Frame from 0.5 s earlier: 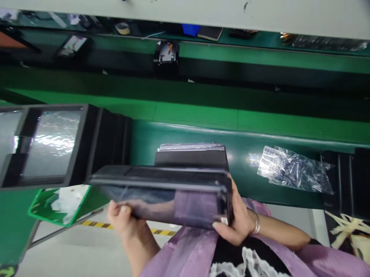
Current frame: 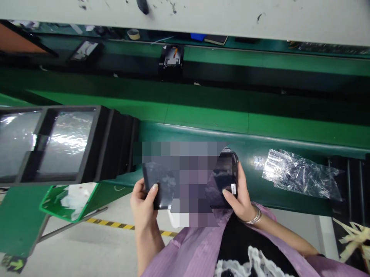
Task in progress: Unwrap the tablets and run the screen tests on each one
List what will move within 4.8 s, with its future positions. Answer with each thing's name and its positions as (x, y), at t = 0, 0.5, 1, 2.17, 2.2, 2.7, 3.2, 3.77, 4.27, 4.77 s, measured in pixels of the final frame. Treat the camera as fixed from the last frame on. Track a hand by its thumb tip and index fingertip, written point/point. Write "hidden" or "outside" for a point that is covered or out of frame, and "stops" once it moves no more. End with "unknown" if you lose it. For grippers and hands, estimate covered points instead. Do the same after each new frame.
black-screened tablet: (190, 181) (193, 183) (199, 191) (203, 176) (203, 176) (203, 175) (201, 179) stops
left hand: (157, 183)/(150, 180) (158, 183)/(151, 177) (164, 195)/(154, 178) (173, 172)/(168, 165) (173, 172)/(167, 165) (174, 170)/(168, 164) stops
right hand: (224, 191)/(239, 165) (232, 174)/(236, 161) (186, 179)/(167, 164) (229, 210)/(225, 202) stops

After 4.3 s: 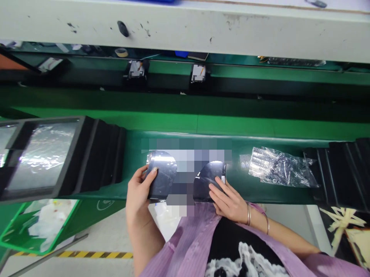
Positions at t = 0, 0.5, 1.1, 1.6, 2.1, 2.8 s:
black-screened tablet: (186, 176) (186, 176) (237, 167) (254, 168) (243, 171) (244, 178)
film-covered silver-backed tablet: hidden hidden (172, 178) (182, 175) (182, 184) (179, 176)
left hand: (159, 169)/(153, 165) (159, 168)/(155, 166) (207, 174)/(204, 173) (200, 206)/(202, 184) (176, 199)/(192, 189) (181, 150)/(176, 156)
right hand: (216, 203)/(210, 195) (216, 203)/(210, 194) (286, 175)/(266, 167) (266, 164)/(264, 164) (255, 157)/(257, 152) (221, 185)/(212, 173)

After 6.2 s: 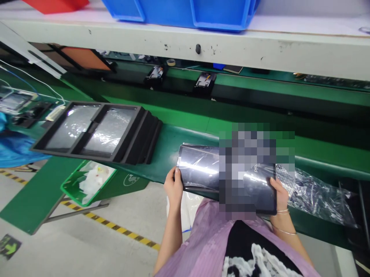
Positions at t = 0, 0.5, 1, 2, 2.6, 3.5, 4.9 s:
black-screened tablet: (254, 183) (266, 184) (258, 180) (262, 181) stops
left hand: (177, 169)/(178, 167) (208, 179)/(207, 168) (231, 189)/(235, 181) (230, 188)/(235, 182) (227, 187)/(227, 178) (173, 167)/(176, 169) unknown
right hand: (268, 179)/(265, 177) (279, 187)/(277, 183) (266, 178)/(263, 175) (243, 175)/(238, 170) (240, 174)/(237, 166) (243, 165)/(238, 162) (194, 210)/(197, 199)

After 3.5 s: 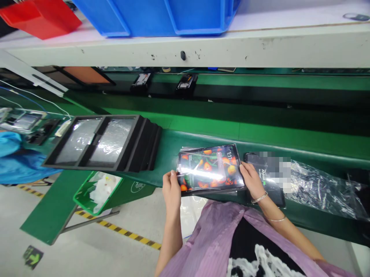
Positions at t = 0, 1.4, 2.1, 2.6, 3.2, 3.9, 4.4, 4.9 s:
film-covered silver-backed tablet: (210, 169) hidden (216, 167) (215, 172) (215, 172) stops
right hand: (241, 165)/(237, 162) (195, 214)/(198, 202) (196, 211)/(199, 200) (212, 196)/(210, 192) (242, 167)/(246, 162) (243, 181)/(238, 177) (240, 182)/(235, 177) (243, 182)/(238, 176)

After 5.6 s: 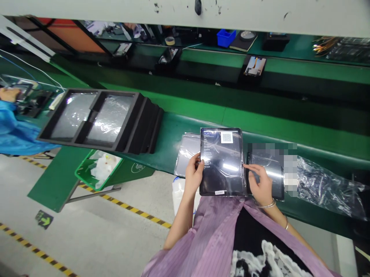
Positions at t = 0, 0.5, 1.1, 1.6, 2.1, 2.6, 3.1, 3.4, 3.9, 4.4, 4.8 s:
left hand: (203, 161)/(201, 154) (201, 160)/(201, 154) (203, 165)/(200, 156) (218, 178)/(200, 159) (202, 166)/(198, 157) (209, 147)/(204, 135) (198, 153)/(201, 151) (198, 153)/(203, 153) (198, 153)/(203, 156) (199, 154)/(201, 148) (201, 154)/(201, 147)
right hand: (251, 172)/(248, 167) (250, 170)/(249, 166) (249, 169)/(249, 165) (247, 175)/(242, 169) (237, 178)/(231, 171) (248, 175)/(244, 167) (239, 182)/(234, 179) (236, 178)/(229, 175) (236, 171)/(230, 165) (241, 142)/(240, 136) (240, 143)/(240, 136)

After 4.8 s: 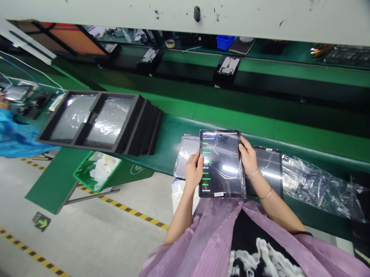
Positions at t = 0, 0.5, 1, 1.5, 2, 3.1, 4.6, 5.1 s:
film-covered silver-backed tablet: (222, 163) (227, 166) (203, 161) (205, 159) (205, 158) (296, 175) (304, 190) (323, 192)
film-covered silver-backed tablet: (188, 149) (188, 149) hidden hidden hidden (212, 161) (221, 137) (231, 142)
left hand: (201, 156)/(201, 149) (208, 165)/(198, 152) (207, 182)/(205, 184) (205, 179)/(203, 182) (204, 179)/(203, 182) (197, 154)/(190, 145) (212, 97)/(209, 111) (224, 105)/(220, 118)
right hand: (239, 145)/(239, 138) (243, 149)/(248, 137) (195, 138)/(187, 135) (207, 141)/(206, 139) (207, 144)/(207, 141) (308, 185)/(306, 184) (319, 194)/(324, 193) (287, 159)/(293, 144)

